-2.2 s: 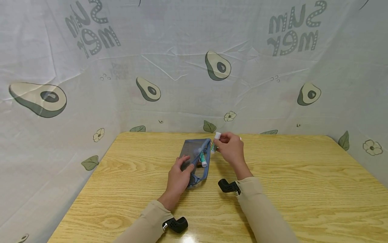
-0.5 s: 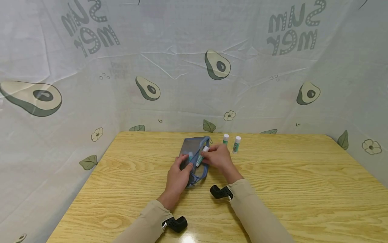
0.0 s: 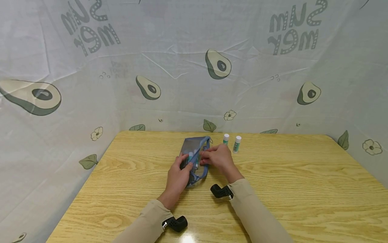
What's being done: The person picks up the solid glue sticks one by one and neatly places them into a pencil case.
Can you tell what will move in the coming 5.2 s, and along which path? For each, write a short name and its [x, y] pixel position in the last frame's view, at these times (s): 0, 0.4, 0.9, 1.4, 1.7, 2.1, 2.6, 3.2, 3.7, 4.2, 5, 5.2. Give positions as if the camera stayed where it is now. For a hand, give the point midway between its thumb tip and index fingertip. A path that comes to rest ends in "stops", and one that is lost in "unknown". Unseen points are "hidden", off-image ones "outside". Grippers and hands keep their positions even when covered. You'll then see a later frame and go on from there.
right hand: [205, 153] [207, 151] [207, 148] [210, 142] [213, 137] [215, 131] [216, 128] [216, 128] [220, 126] [229, 124] [247, 120] [250, 120]

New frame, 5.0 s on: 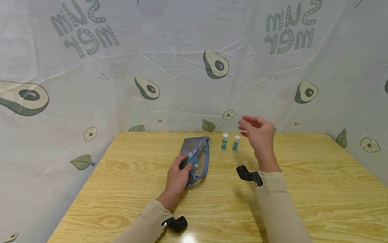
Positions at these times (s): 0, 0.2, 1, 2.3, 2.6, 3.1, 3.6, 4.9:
green glue stick with white cap: [236, 144] [236, 144] [236, 144] [236, 144] [236, 144] [236, 144] [236, 143] [238, 131]
right hand: [244, 119] [248, 118] [252, 117] [240, 135] [239, 137] [238, 139] [239, 139] [241, 126]

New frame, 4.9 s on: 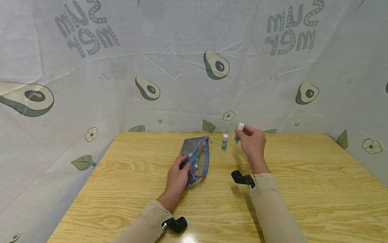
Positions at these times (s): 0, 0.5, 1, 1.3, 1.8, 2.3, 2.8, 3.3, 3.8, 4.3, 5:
green glue stick with white cap: [239, 132] [240, 126] [239, 122] [236, 125] [224, 129] [213, 133] [206, 135] [207, 138] [206, 148] [204, 153] [200, 158]
right hand: [242, 127] [242, 121] [241, 117] [238, 120] [226, 124] [216, 128] [209, 130] [209, 133] [210, 141] [209, 146] [205, 153]

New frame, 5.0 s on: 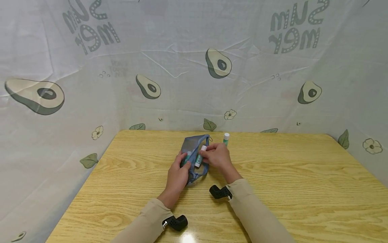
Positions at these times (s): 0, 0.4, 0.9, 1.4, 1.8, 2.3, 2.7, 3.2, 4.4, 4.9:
right hand: [206, 152] [208, 148] [210, 141] [213, 133] [218, 126] [222, 125] [235, 121] [237, 124] [230, 135] [230, 136]

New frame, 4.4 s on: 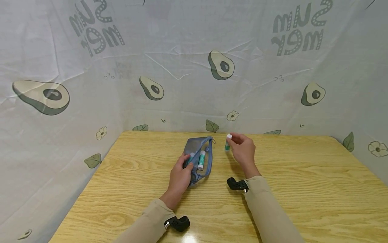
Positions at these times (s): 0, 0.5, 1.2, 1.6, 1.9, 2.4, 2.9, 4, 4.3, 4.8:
green glue stick with white cap: [228, 142] [228, 143] [228, 143] [227, 142] [227, 140] [224, 137] [221, 137] [211, 142] [209, 144] [205, 147]
right hand: [232, 137] [232, 137] [233, 137] [233, 136] [232, 135] [230, 132] [228, 132] [220, 137] [217, 142] [215, 144]

